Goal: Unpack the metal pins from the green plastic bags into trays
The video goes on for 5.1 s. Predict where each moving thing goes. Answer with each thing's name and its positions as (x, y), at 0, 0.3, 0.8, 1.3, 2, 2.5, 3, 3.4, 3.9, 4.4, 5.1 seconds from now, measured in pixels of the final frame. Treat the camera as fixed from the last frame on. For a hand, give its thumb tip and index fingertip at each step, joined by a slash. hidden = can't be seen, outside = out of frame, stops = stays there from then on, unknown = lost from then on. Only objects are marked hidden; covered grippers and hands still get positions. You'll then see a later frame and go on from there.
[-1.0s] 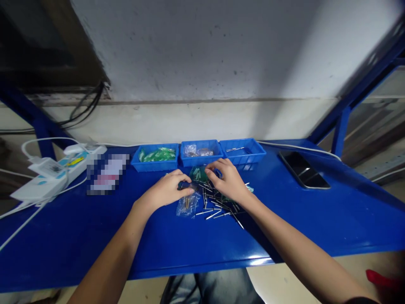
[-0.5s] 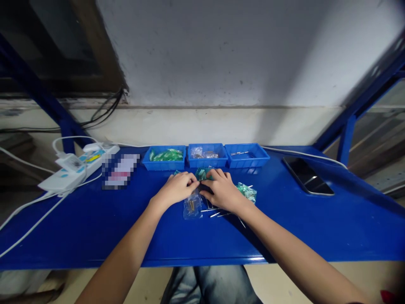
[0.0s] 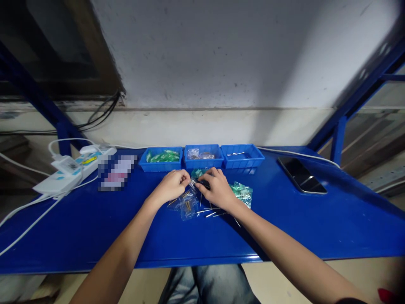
small clear plastic bag of pins: (194, 185) (196, 177) (197, 178) (201, 178) (200, 177) (199, 176) (199, 174) (201, 174) (200, 174) (202, 175) (204, 173)
left hand: (190, 180)/(190, 183) (192, 172)/(193, 169) (195, 170)/(195, 176) (197, 178)/(198, 175) (197, 177)/(198, 178) (197, 174)/(197, 177) (199, 175)/(198, 178) (199, 175)/(198, 179) (198, 174)/(197, 178) (199, 176)/(198, 178) (196, 175)/(199, 175)
right hand: (197, 185)/(199, 181) (200, 177)/(201, 179) (202, 175)/(204, 178) (203, 174)/(205, 178) (204, 174)/(205, 178) (204, 172)/(204, 174) (202, 173)/(204, 176) (205, 169)/(206, 175) (205, 170)/(205, 174) (206, 172)/(206, 176) (208, 165)/(208, 173)

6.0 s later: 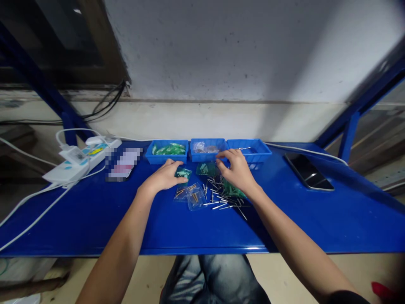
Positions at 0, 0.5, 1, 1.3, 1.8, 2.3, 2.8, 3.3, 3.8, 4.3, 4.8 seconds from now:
small clear plastic bag of pins: (218, 170) (217, 170) (217, 169) (206, 163) (206, 164) (205, 163) (205, 166) (205, 166) (205, 167) (208, 160) (204, 159)
left hand: (187, 178)/(184, 164) (197, 175)/(194, 165) (199, 167)/(199, 162) (201, 158)/(205, 167) (203, 169)/(208, 164) (201, 163)/(203, 154) (201, 163)/(202, 164) (202, 162)/(203, 163) (203, 163)/(205, 163) (198, 156)/(201, 165) (199, 161)/(201, 159)
right hand: (219, 161)/(216, 160) (218, 172)/(220, 166) (222, 161)/(221, 164) (216, 161)/(214, 164) (210, 161)/(208, 171) (208, 165)/(206, 166) (209, 163)/(209, 167) (211, 163)/(207, 163) (209, 165)/(213, 170) (219, 156)/(217, 159) (212, 161)/(208, 164)

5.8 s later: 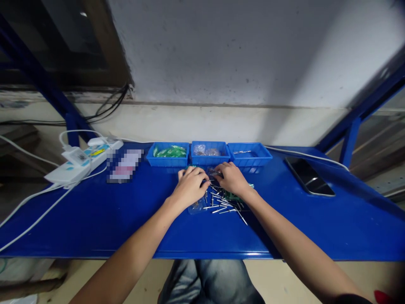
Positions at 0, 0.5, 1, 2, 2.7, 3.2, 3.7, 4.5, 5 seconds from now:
small clear plastic bag of pins: (213, 175) (206, 169) (209, 166) (233, 133) hidden hidden hidden hidden hidden
small clear plastic bag of pins: hidden hidden hidden hidden (207, 175) (209, 163) (210, 161) (224, 149) (212, 151)
left hand: (209, 182)/(209, 182) (202, 163)/(206, 167) (208, 173)/(211, 171) (210, 173)/(206, 171) (204, 177)/(203, 177) (205, 164)/(205, 162) (201, 167)/(207, 166) (204, 179)/(210, 172) (187, 196)/(189, 195)
right hand: (217, 175)/(215, 172) (213, 172)/(211, 171) (212, 164)/(210, 167) (236, 147)/(230, 140) (212, 174)/(211, 173) (215, 165)/(209, 166) (214, 162)/(210, 163) (232, 148)/(230, 148) (221, 164)/(215, 155)

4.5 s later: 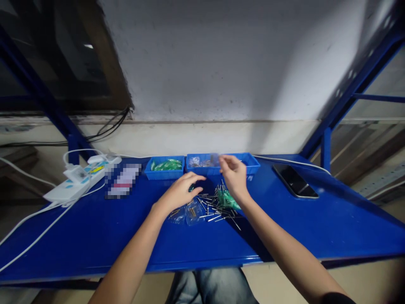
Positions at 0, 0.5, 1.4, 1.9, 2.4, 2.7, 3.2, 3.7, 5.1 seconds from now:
small clear plastic bag of pins: (215, 160) (206, 163) hidden hidden hidden hidden hidden hidden hidden
clear plastic bag of brass pins: (177, 215) (178, 212) (200, 173) (201, 175) (240, 137) (208, 163) hidden hidden hidden
clear zip bag of brass pins: (194, 214) (194, 214) (194, 214) (194, 214) (194, 214) (193, 207) (197, 175) (197, 175) hidden
left hand: (200, 189)/(205, 182) (185, 206)/(187, 205) (194, 175)/(198, 179) (195, 178)/(198, 179) (201, 208)/(199, 198) (194, 198)/(199, 193) (190, 176)/(195, 176) (191, 172)/(193, 177) (187, 197)/(184, 192)
right hand: (222, 158)/(221, 159) (215, 174)/(208, 165) (206, 174)/(205, 175) (205, 173)/(202, 179) (242, 150)/(239, 147) (206, 175)/(203, 169) (200, 174)/(200, 173) (204, 178)/(200, 178) (200, 183)/(196, 181)

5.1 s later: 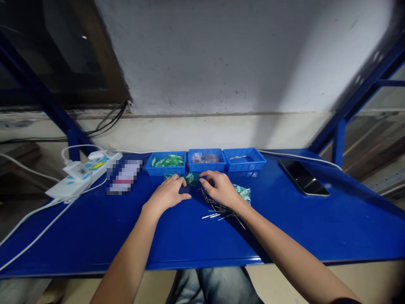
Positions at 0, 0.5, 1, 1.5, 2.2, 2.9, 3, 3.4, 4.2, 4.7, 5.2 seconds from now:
clear zip bag of brass pins: hidden (197, 178) (201, 176) (200, 175) (198, 173) (248, 134) (240, 135) (211, 159) hidden hidden hidden
small green plastic bag: (168, 178) (168, 178) (168, 178) (168, 178) (168, 178) (168, 178) (168, 178) (176, 181) (196, 176) (190, 181) (185, 184)
left hand: (189, 194)/(186, 189) (191, 175)/(191, 178) (193, 172)/(196, 179) (195, 174)/(195, 172) (198, 175)/(198, 178) (172, 172)/(169, 171) (171, 178)/(163, 176) (177, 184)/(170, 182) (188, 178)/(188, 177) (191, 181)/(192, 180) (192, 182)/(194, 181)
right hand: (202, 180)/(199, 178) (204, 171)/(200, 174) (206, 176)/(205, 169) (206, 176)/(202, 175) (208, 181)/(202, 181) (248, 142)/(246, 138) (236, 144)/(232, 140) (211, 168)/(213, 159) (218, 157)/(217, 154) (218, 143)/(211, 137) (211, 155)/(201, 153)

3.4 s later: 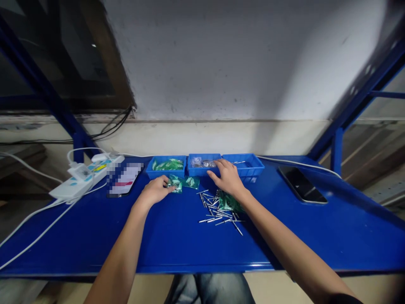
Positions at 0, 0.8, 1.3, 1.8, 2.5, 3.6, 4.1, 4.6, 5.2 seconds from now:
small green plastic bag: (175, 184) (193, 181) (191, 185) (190, 188) (191, 190) (191, 187) (203, 173) (199, 176) (198, 177)
left hand: (176, 187)/(170, 185) (188, 182)/(188, 180) (190, 184)/(192, 183) (192, 186)/(193, 185) (192, 186)/(194, 186) (190, 181)/(191, 181) (198, 183)/(202, 184) (195, 178)/(197, 178) (196, 176)/(201, 177)
right hand: (210, 172)/(213, 164) (218, 161)/(217, 158) (218, 147)/(211, 142) (211, 159)/(201, 157) (212, 153)/(211, 155) (206, 156)/(205, 156) (206, 174)/(208, 178) (210, 185)/(202, 183) (210, 183)/(199, 175)

